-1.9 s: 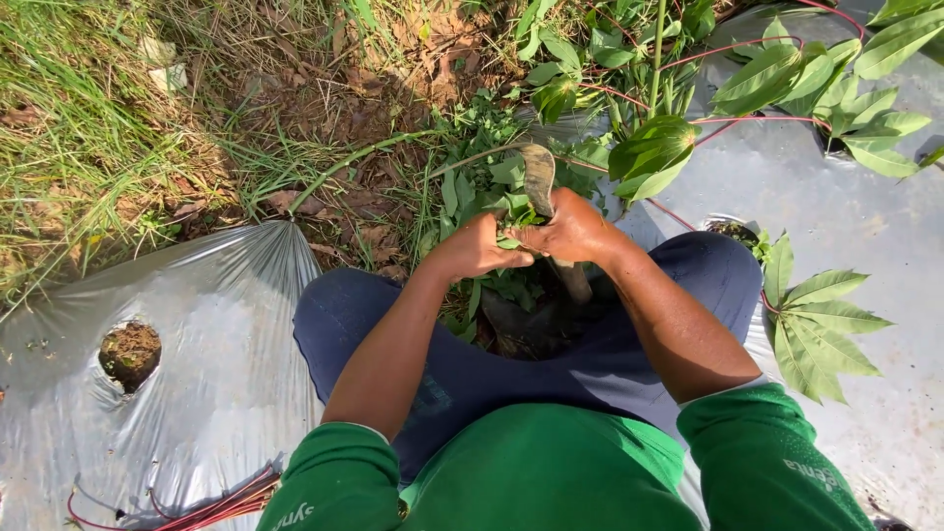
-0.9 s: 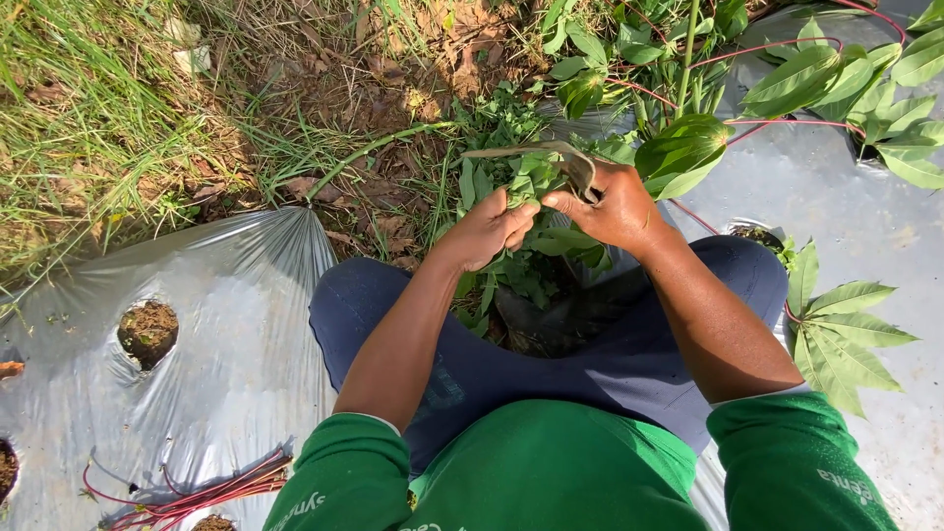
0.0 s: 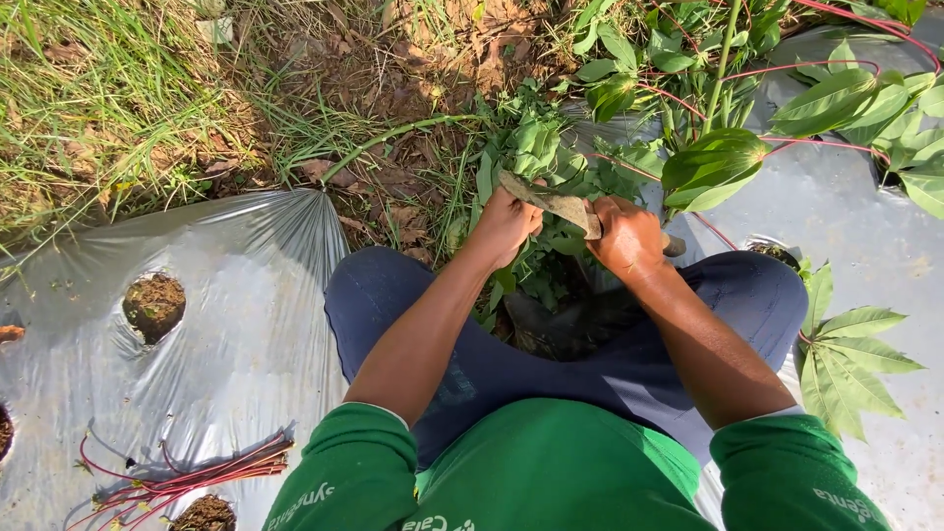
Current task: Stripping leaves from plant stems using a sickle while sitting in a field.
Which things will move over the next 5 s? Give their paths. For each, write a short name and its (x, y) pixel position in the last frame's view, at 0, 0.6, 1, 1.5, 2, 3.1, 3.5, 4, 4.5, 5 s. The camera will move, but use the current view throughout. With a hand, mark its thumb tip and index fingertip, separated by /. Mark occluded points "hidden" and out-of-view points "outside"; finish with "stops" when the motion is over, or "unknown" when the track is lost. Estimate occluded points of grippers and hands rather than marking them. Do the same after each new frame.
sickle with wooden handle: (575, 211) (569, 206) (577, 165) (610, 150) (592, 166) (611, 164) (572, 211) (581, 204) (585, 202) (574, 213)
bunch of green leaves: (531, 170) (528, 168) (536, 175) (541, 176) (557, 196) (535, 178) (519, 177) stops
left hand: (536, 184)/(531, 211) (537, 186)/(536, 209) (559, 190)/(531, 186) (548, 195)/(517, 175) (558, 232)/(544, 223) (540, 184)/(543, 200) (534, 185)/(543, 201) (527, 188)/(545, 184) (526, 188)/(540, 165) (523, 182)/(537, 208)
right hand: (583, 209)/(597, 218) (575, 205)/(594, 208) (589, 196)/(603, 190) (558, 193)/(567, 178) (556, 198)/(591, 213) (590, 182)/(599, 200) (578, 215)/(587, 220) (585, 216)/(596, 215) (589, 214)/(599, 214) (579, 208)/(590, 217)

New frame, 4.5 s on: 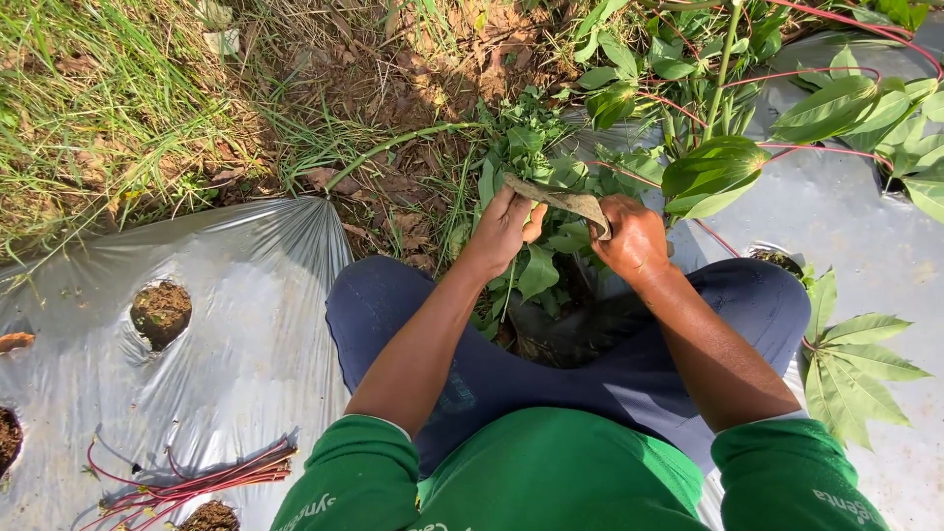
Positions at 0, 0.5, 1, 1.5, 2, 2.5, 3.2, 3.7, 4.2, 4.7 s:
sickle with wooden handle: (587, 208) (577, 219) (574, 217) (562, 205) (609, 153) (599, 161) (600, 172) (588, 174) (562, 211) (560, 212)
bunch of green leaves: (528, 180) (525, 184) (525, 181) (520, 176) (523, 184) (542, 181) (554, 198) (531, 184) (513, 178) (512, 175)
left hand: (529, 195)/(542, 172) (525, 190)/(539, 214) (525, 189)/(538, 210) (524, 200)/(526, 187) (527, 206)/(508, 179) (550, 210)/(540, 194) (556, 226)/(561, 234) (533, 194)/(540, 214) (512, 197)/(518, 184) (512, 198)/(520, 184)
right hand: (592, 220)/(602, 221) (581, 215)/(593, 223) (585, 203)/(602, 212) (572, 211)/(590, 204) (604, 178)/(613, 189) (548, 202)/(563, 204) (562, 217)/(577, 226) (567, 196)/(578, 189) (571, 215)/(583, 221) (573, 217)/(588, 215)

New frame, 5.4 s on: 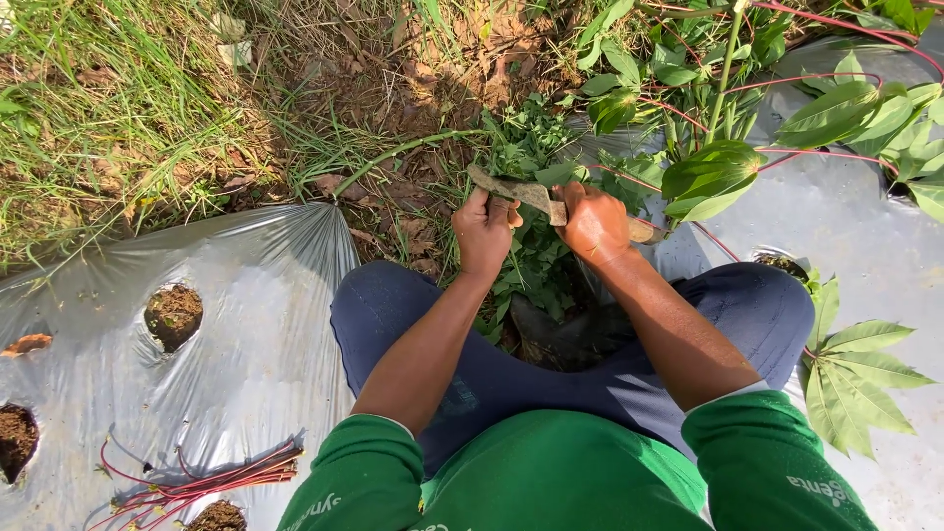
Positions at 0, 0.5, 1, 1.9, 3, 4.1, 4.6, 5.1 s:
sickle with wooden handle: (541, 199) (531, 197) (525, 190) (587, 160) (568, 208) (598, 163) stops
bunch of green leaves: (504, 177) (506, 173) (508, 173) (539, 204) (518, 177) (521, 175) (543, 182) (550, 182)
left hand: (501, 196)/(512, 187) (494, 192)/(510, 199) (500, 192)/(513, 200) (547, 218)/(542, 198) (518, 195)/(528, 206) (522, 191)/(517, 177) (539, 200)/(532, 181) (545, 203)/(544, 182)
right hand: (554, 212)/(572, 202) (546, 218)/(562, 199) (546, 201)/(556, 193) (541, 203)/(565, 213) (571, 220)/(586, 227) (602, 195)/(610, 199) (544, 203)/(557, 200) (540, 203)/(562, 213)

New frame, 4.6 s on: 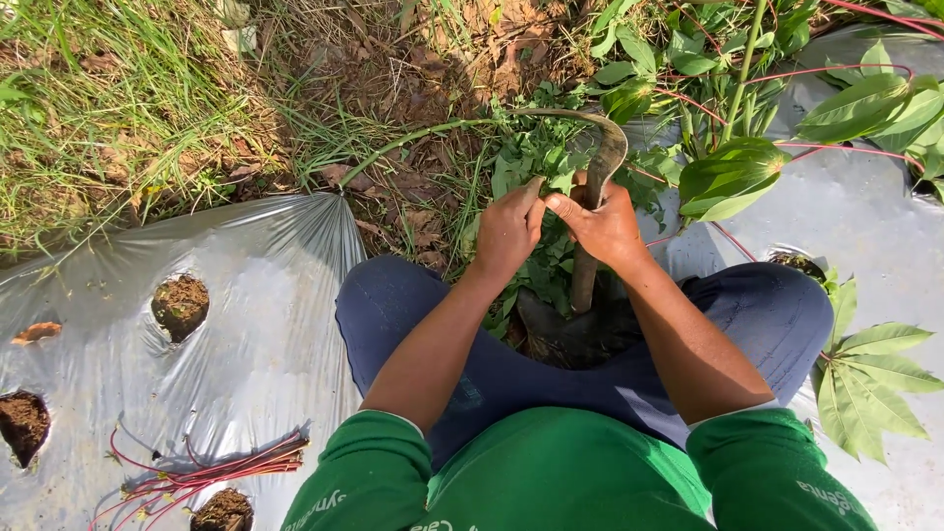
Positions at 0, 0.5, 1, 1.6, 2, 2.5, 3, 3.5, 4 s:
sickle with wooden handle: (606, 158) (610, 155) (615, 154) (600, 153) (587, 151) (590, 177) (576, 202) (577, 202) (568, 194)
bunch of green leaves: (550, 177) (558, 177) (555, 186) (558, 188) (554, 194) (530, 196) (526, 180) (528, 176) (529, 168)
left hand: (545, 195)/(540, 176) (552, 199)/(551, 177) (545, 196)/(554, 199) (558, 205)/(557, 203) (558, 213)/(541, 212) (530, 180)/(539, 210) (525, 183)/(542, 185) (523, 175)/(542, 185) (519, 182)/(532, 205)
right hand: (551, 198)/(564, 196) (547, 199)/(569, 209) (559, 208)/(575, 185) (563, 191)/(574, 212) (564, 192)/(576, 210) (579, 194)/(596, 209) (590, 218)/(594, 211) (585, 207)/(594, 209) (576, 203)/(590, 201)

